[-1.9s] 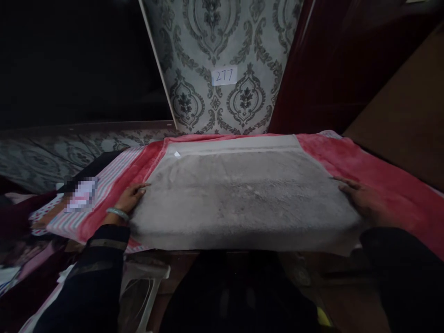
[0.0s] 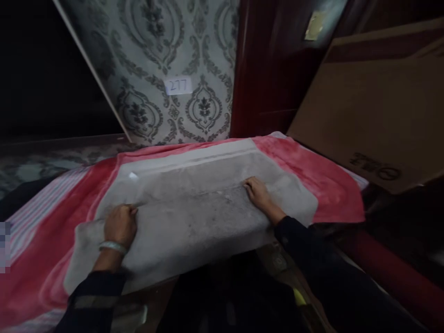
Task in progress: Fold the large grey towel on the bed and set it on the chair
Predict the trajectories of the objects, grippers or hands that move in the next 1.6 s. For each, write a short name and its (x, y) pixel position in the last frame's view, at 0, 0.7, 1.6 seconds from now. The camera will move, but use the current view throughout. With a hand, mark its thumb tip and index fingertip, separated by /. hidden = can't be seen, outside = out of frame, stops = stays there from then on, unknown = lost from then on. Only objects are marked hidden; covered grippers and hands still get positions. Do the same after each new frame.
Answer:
large grey towel: (198, 205) (205, 205) (219, 203)
left hand: (136, 210)/(137, 213) (138, 208)/(137, 211) (106, 230)/(110, 229)
right hand: (246, 184)/(243, 187) (276, 180)/(274, 182) (276, 188)/(276, 189)

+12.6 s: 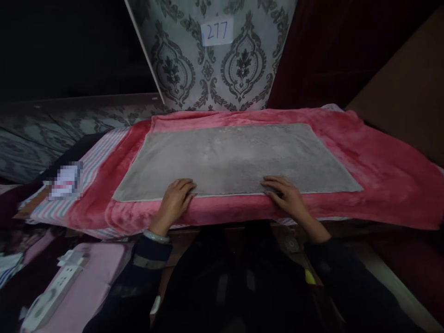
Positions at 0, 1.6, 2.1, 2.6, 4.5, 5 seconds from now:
large grey towel: (232, 159) (239, 162) (241, 163) (236, 163) (232, 159) (232, 159)
left hand: (194, 192)/(197, 186) (146, 201)/(152, 199) (130, 204)/(138, 199) (129, 204)/(137, 198) unknown
right hand: (265, 190)/(259, 185) (301, 196)/(294, 191) unknown

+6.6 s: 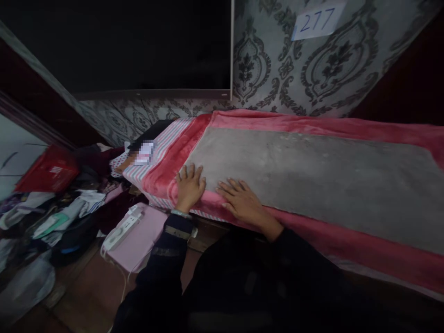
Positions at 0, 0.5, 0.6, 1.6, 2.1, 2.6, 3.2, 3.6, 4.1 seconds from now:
left hand: (203, 178)/(200, 167) (250, 179)/(253, 171) (284, 189)/(289, 180) (347, 221)/(356, 210) (221, 175)/(215, 163) (239, 163)/(238, 151) (212, 141)/(210, 135) (235, 135)/(234, 128) (207, 130)/(204, 127)
right hand: (220, 204)/(213, 191) (349, 197)/(333, 184) (363, 202)/(346, 190) (420, 202)/(422, 189) unknown

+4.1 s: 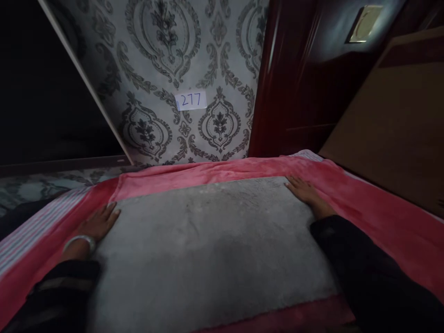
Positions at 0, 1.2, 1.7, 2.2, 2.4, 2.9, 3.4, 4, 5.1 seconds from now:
large grey towel: (212, 240) (212, 240) (212, 240) (212, 240) (212, 240) (234, 254) (232, 260) (228, 264) (221, 256)
right hand: (284, 183)/(284, 176) (289, 187)/(288, 180) (272, 227)/(265, 210) (339, 244)/(325, 218) (300, 270)/(284, 250) (262, 298)/(249, 285) (260, 299)/(247, 285) (152, 320)/(137, 326) outside

